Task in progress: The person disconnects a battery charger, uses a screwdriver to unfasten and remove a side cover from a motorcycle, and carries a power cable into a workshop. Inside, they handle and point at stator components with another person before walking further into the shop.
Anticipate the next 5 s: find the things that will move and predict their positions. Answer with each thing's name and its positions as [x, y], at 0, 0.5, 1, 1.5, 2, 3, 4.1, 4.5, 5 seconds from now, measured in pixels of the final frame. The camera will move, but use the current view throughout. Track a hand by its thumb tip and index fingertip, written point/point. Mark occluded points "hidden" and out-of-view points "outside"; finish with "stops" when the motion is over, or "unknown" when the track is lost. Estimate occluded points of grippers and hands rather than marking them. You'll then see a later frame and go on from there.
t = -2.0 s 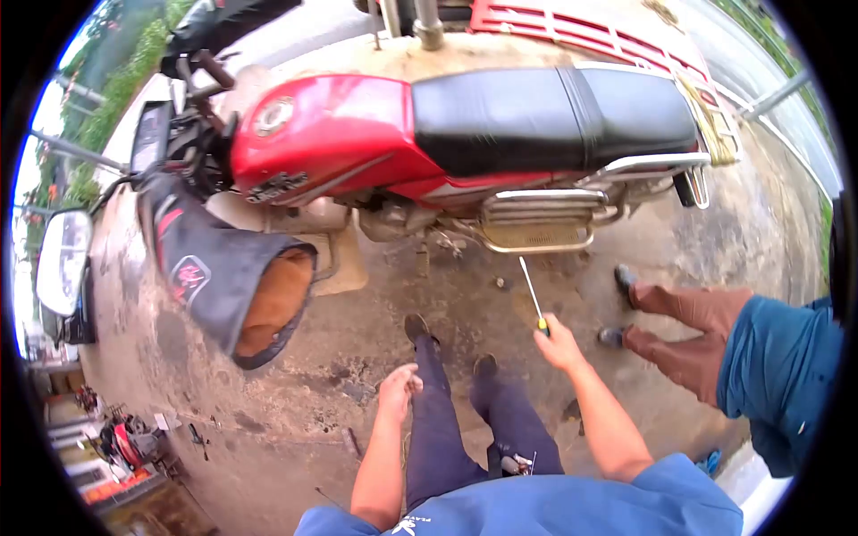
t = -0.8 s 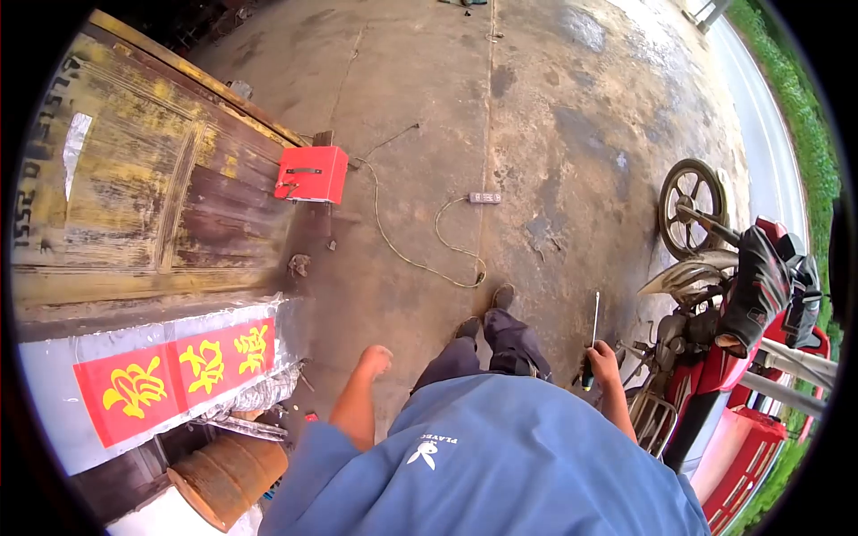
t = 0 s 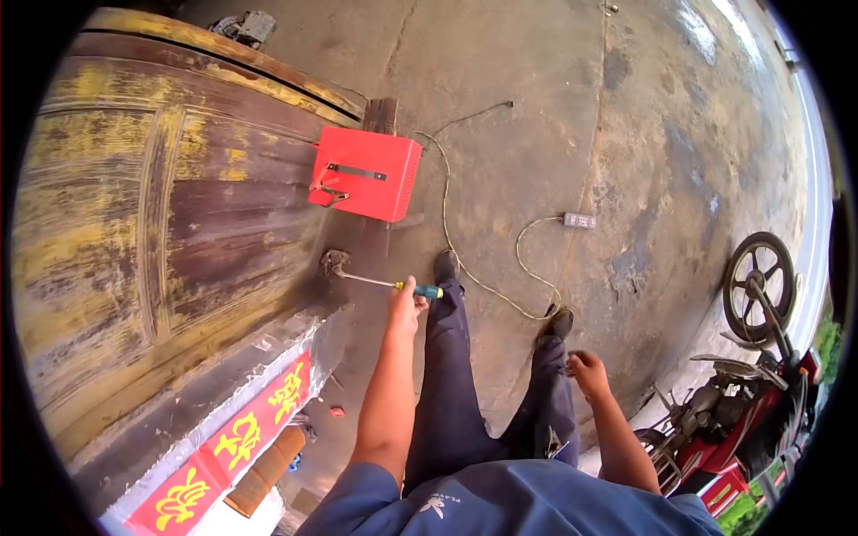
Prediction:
green and yellow screwdriver: [399, 285] [379, 232] hidden hidden hidden hidden [377, 225] stops
black charger power cord: [466, 118] [466, 118] [466, 118] [463, 129] [396, 152] [391, 142] hidden hidden hidden
left hand: [413, 276]/[414, 283] [375, 219]/[370, 222] [363, 223]/[365, 225] [349, 233]/[353, 237] [324, 234]/[331, 237] [360, 172]/[339, 176] [369, 273]/[368, 277] [484, 331]/[479, 329] [469, 307]/[464, 304]
right hand: [572, 358]/[568, 358] [537, 343]/[541, 343] [455, 168]/[448, 162] [448, 121]/[453, 120] [364, 181]/[358, 175] [388, 218]/[383, 211] [475, 459]/[474, 453] [515, 477]/[508, 472] [523, 367]/[524, 361]

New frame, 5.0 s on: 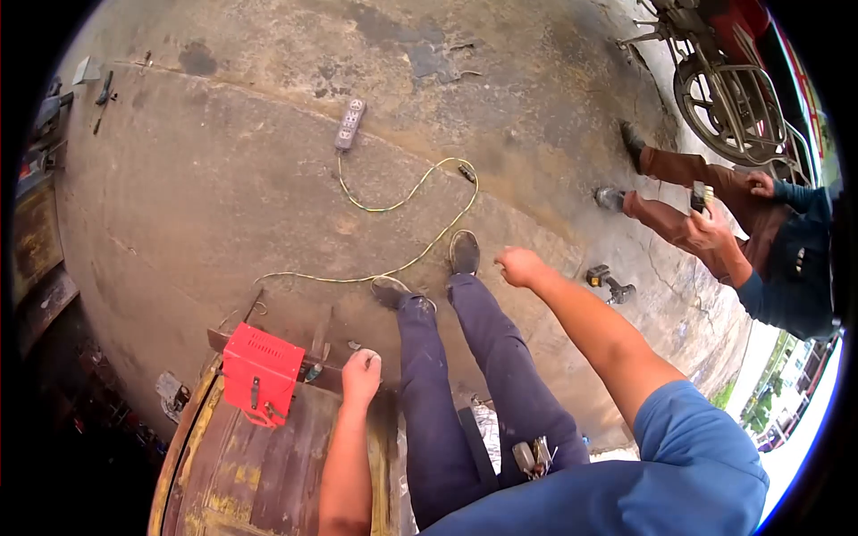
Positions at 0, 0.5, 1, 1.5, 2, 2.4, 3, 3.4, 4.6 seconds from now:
power strip with green-yellow cable: [350, 123] [350, 123] [350, 123] [350, 123] [365, 126] [373, 112] [367, 111] [370, 111] [357, 161]
short metal socket: [465, 172] [464, 182] [462, 193] [516, 231] [567, 270] [602, 299] [597, 307] [610, 315] hidden
long metal socket bit: [602, 305] [602, 305] [602, 305] [602, 305] [602, 305] [602, 305] [600, 311] [593, 322] hidden
left hand: [377, 355]/[374, 356] [417, 264]/[415, 257] [411, 270]/[412, 264] [389, 251]/[382, 249] [395, 278]/[385, 279] [355, 279]/[346, 282] [336, 288]/[329, 294] [347, 290]/[341, 296] [342, 177]/[335, 174]
right hand: [505, 269]/[500, 262] [445, 176]/[447, 159] [467, 185]/[466, 179] [448, 178]/[445, 168] [505, 229]/[504, 219] [608, 305]/[607, 301] [607, 292]/[602, 300] [609, 307]/[605, 310] [627, 298]/[627, 302]

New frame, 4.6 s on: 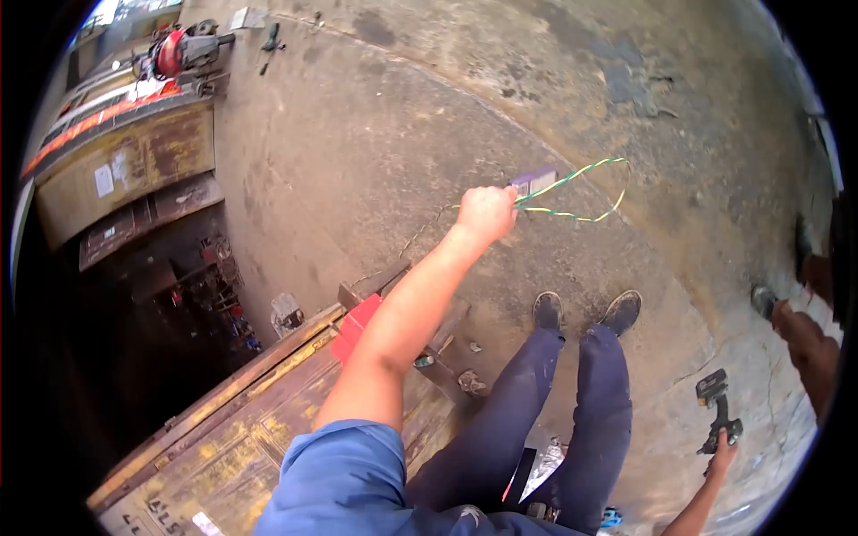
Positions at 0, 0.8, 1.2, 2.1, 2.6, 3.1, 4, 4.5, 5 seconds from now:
power strip with green-yellow cable: [534, 184] [96, 266] [85, 331] [178, 307] [209, 262] [227, 257] [248, 268] [258, 273] [256, 272]
black cordless impact wrench: [720, 409] [321, 108] [205, 85] [164, 164] [173, 237] [198, 270] [244, 294] stops
left hand: [512, 208]/[505, 202] [86, 301]/[95, 298] [83, 336]/[89, 340] [161, 317]/[162, 314] [187, 281]/[187, 277] [197, 271]/[199, 269] [237, 282]/[239, 278] [238, 285]/[241, 285] [232, 282]/[235, 282]
right hand: [726, 427]/[724, 430] [233, 120]/[268, 101] [182, 100]/[190, 82] [163, 175]/[162, 168] [168, 240]/[171, 237] [194, 270]/[194, 269] [242, 293]/[242, 293] [233, 298]/[234, 294] [231, 302]/[233, 302]

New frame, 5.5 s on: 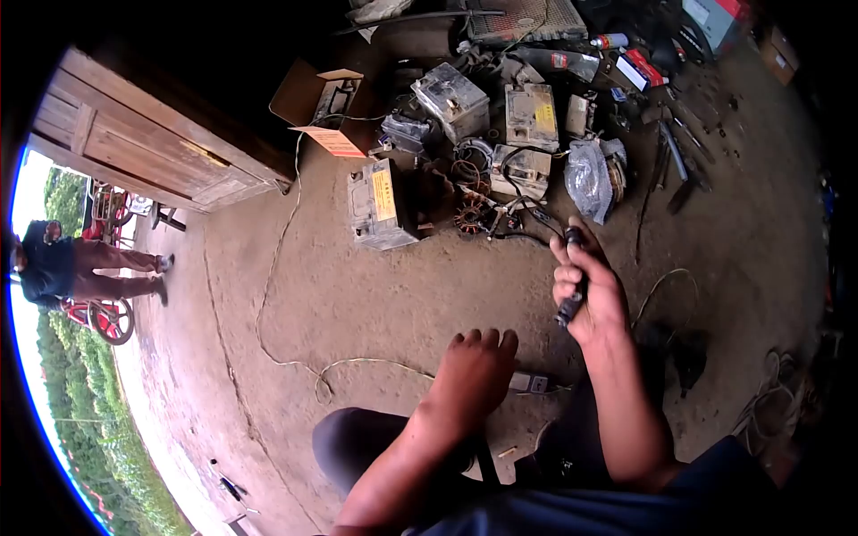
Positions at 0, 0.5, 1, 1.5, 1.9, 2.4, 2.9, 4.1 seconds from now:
short metal socket: [574, 237] [644, 260] [684, 306] [653, 280] [621, 269] [618, 269] [587, 265] hidden
long metal socket bit: [568, 308] [623, 328] [656, 371] [631, 345] [606, 339] [605, 334] [581, 325] [395, 330]
copper stator coil with wiring: [473, 214] [473, 214] [473, 216] [452, 247] [384, 295] [390, 303] stops
left hand: [506, 362]/[500, 346] [449, 275]/[447, 277] [501, 232]/[499, 236] [446, 247]/[447, 249] [358, 304]/[360, 303] [388, 332]/[398, 338] [321, 306]/[326, 310] [399, 363]/[397, 352]
right hand: [576, 252]/[578, 225] [640, 275]/[647, 246] [683, 325]/[692, 288] [651, 297]/[656, 262] [619, 288]/[623, 254] [610, 284]/[622, 251] [581, 280]/[591, 246] [395, 339]/[391, 310]

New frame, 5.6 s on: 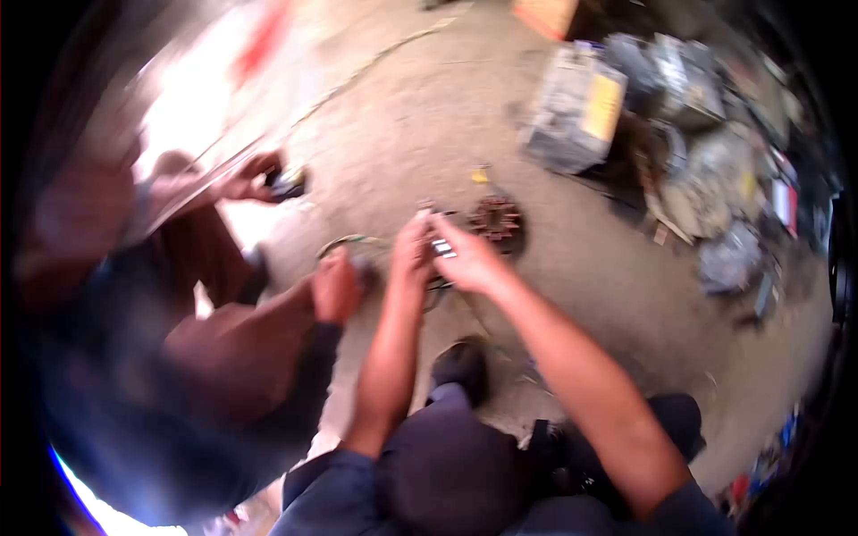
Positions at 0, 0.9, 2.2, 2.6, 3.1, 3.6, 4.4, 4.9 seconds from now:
long metal socket bit: [441, 247] [663, 175] [486, 83] [438, 250] [427, 243] [435, 239] [526, 300] [627, 345]
tangle of thin copper wire: hidden [645, 161] [452, 105] [477, 99] stops
right hand: [439, 255]/[435, 216] [652, 172]/[654, 180] [471, 97]/[481, 85] [440, 253]/[442, 211] [425, 247]/[432, 211] [436, 247]/[439, 208] [517, 313]/[519, 265] [610, 360]/[618, 306]

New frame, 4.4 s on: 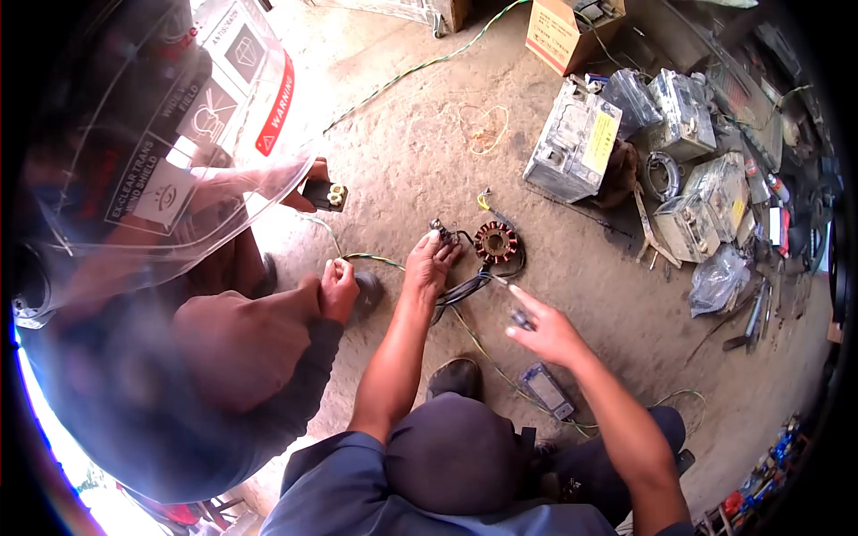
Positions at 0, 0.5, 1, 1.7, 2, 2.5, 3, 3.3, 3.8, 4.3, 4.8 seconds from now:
long metal socket bit: [521, 320] [613, 362] [640, 364] [663, 386] [669, 391] [668, 391] [668, 397] [666, 398] [658, 394] [654, 398] [647, 398]
copper stator coil with wiring: [496, 243] [495, 242] [495, 242] [495, 242] [495, 242] [495, 242] [495, 242] [496, 242] [512, 244] [519, 245] [526, 242]
left hand: [434, 232]/[441, 231] [438, 241]/[434, 230] [445, 253]/[439, 218] [513, 304]/[505, 300] [503, 331]/[499, 329] [497, 342]/[496, 339] [446, 327]/[428, 310] [444, 317]/[437, 311] [476, 328]/[469, 311] [513, 311]/[501, 310] [526, 293]/[521, 252]
right hand: [513, 332]/[516, 288] [597, 375]/[606, 326] [624, 376]/[636, 322] [647, 397]/[665, 345] [651, 403]/[668, 355] [650, 404]/[659, 366] [651, 410]/[661, 374] [648, 409]/[658, 375] [641, 407]/[647, 373] [638, 409]/[645, 377] [630, 410]/[635, 377]

